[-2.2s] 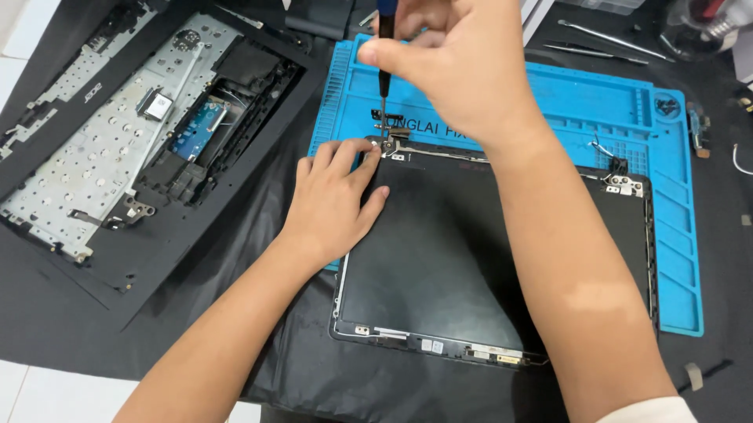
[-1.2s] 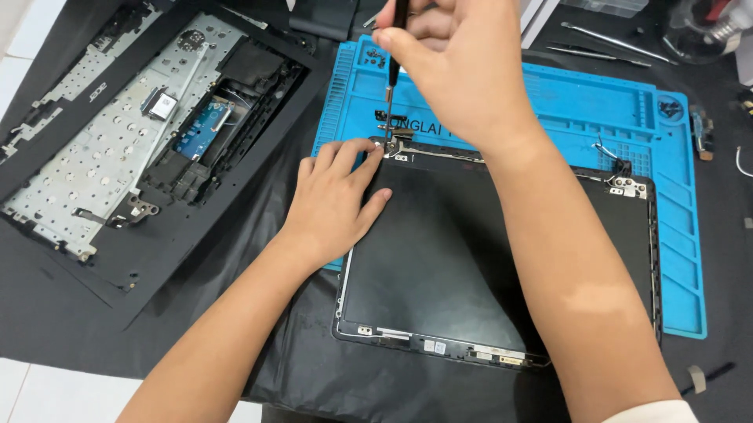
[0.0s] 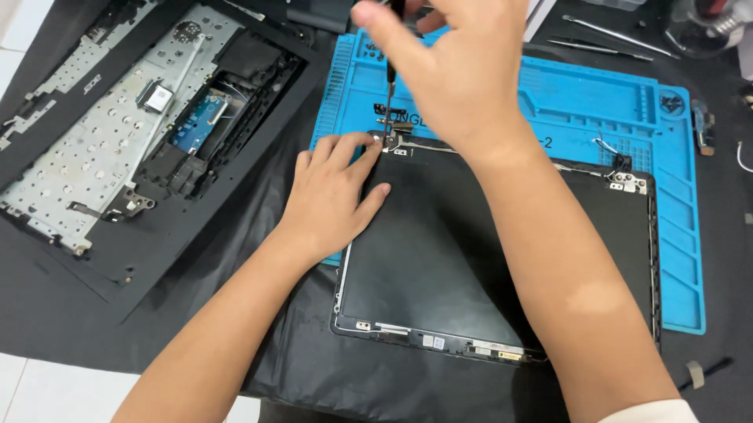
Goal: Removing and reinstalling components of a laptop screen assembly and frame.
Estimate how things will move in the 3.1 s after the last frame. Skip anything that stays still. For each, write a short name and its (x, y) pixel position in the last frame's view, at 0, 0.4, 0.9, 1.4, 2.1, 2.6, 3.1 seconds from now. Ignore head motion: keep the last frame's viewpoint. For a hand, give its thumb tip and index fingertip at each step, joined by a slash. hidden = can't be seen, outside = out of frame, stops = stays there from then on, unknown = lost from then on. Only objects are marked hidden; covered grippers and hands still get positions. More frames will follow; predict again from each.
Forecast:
black precision screwdriver with blue cap: (391, 68) (388, 71) (382, 68) (376, 61) (375, 58) (373, 59) (408, 43)
right hand: (373, 6)/outside (370, 4)/outside (370, 7)/outside outside (372, 4)/outside (356, 15)/outside outside

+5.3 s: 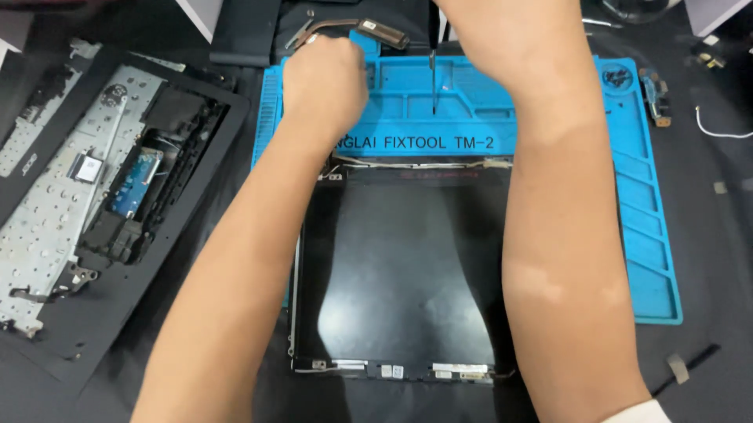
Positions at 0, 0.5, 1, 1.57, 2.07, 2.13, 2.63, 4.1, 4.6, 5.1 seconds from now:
black precision screwdriver with blue cap: hidden hidden (273, 105) (228, 126) (240, 119) (236, 118) (225, 138) (233, 135) (231, 140) hidden
left hand: (359, 72)/(354, 74) (329, 89)/(332, 85) (300, 215)/(287, 186) stops

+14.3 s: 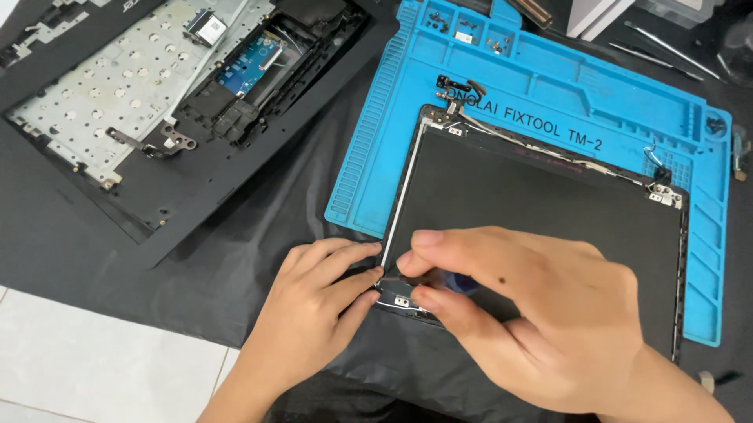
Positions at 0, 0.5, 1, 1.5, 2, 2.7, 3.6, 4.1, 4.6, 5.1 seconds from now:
black precision screwdriver with blue cap: (433, 278) (432, 297) hidden hidden hidden (435, 288) (441, 280) (444, 276) (441, 277) (471, 240)
left hand: (374, 300)/(378, 275) (373, 294)/(377, 273) (360, 288)/(362, 266) (400, 305)/(410, 284) (404, 320)/(398, 290) (396, 295)/(400, 267) (389, 286)/(393, 271) (387, 284)/(392, 269) (399, 286)/(383, 273) (385, 294)/(387, 263)
right hand: (415, 291)/(430, 237) (404, 302)/(417, 260) (392, 299)/(423, 272) (391, 328)/(398, 310) (391, 321)/(395, 277) (426, 289)/(432, 242) (415, 308)/(422, 273) (429, 278)/(430, 225) (417, 286)/(422, 220) (474, 246)/(475, 171)

